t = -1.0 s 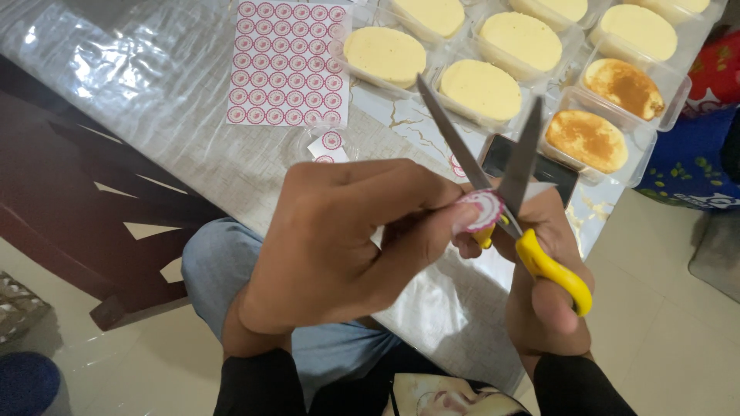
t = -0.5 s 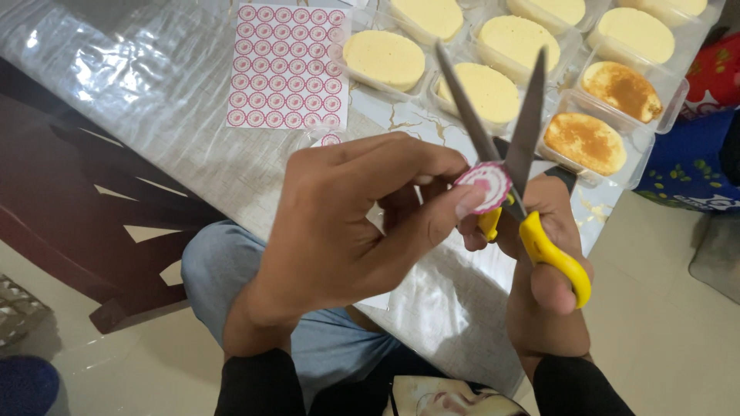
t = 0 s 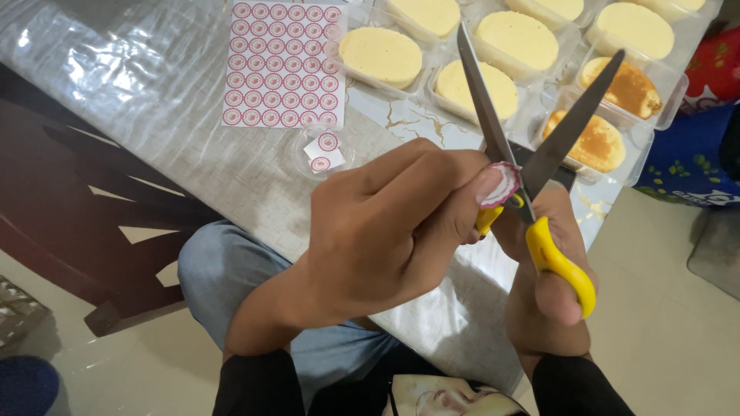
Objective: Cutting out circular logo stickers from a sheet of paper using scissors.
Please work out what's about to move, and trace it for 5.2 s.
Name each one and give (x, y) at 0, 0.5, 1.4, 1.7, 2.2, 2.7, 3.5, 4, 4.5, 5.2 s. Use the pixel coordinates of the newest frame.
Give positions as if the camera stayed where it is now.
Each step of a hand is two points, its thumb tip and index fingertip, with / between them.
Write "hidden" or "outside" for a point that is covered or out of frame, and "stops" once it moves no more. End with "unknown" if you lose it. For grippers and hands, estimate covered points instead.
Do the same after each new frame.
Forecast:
yellow-handled scissors: (519, 199) (514, 204) (484, 182) (497, 176) (500, 186) (491, 198) (504, 200) (515, 207) (516, 211) (537, 205)
round red-and-white logo sticker: (498, 184) (493, 188) (460, 165) (476, 141) (480, 160) (466, 175) (480, 183) (494, 189) (493, 198) (483, 216)
left hand: (491, 177)/(492, 176) (492, 183)/(479, 189) (456, 138)/(436, 124) (476, 146)/(480, 137) (476, 158)/(473, 161) (460, 172)/(456, 172) (477, 185)/(462, 191) (487, 190)/(469, 200) (491, 202)/(479, 211) (482, 220)/(473, 217)
right hand: (581, 289)/(503, 184) (581, 307)/(471, 207) (550, 281)/(464, 218) (563, 270)/(475, 216) (576, 285)/(473, 197) (568, 317)/(464, 217) (575, 339)/(482, 255) (580, 266)/(465, 186) (570, 240)/(479, 175) (617, 323)/(488, 209)

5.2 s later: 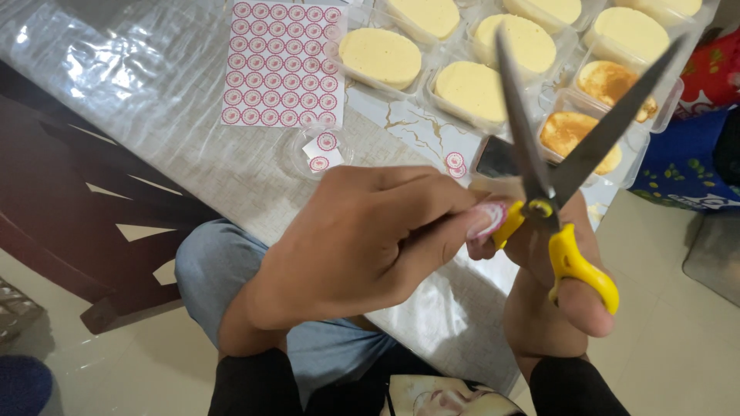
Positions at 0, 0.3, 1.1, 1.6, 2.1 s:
yellow-handled scissors: (540, 209) (524, 198) (598, 136) (605, 151) (633, 125)
round red-and-white logo sticker: (487, 220) (466, 237) (486, 217) (499, 209) (513, 200)
left hand: (486, 224)/(477, 221) (461, 246)/(430, 250) (461, 228)/(472, 218) (500, 222)/(499, 208) (496, 220)/(493, 207)
right hand: (619, 328)/(490, 212) (477, 263)/(479, 229) (509, 213)/(515, 203) (515, 227)/(513, 214) (529, 209)/(526, 201)

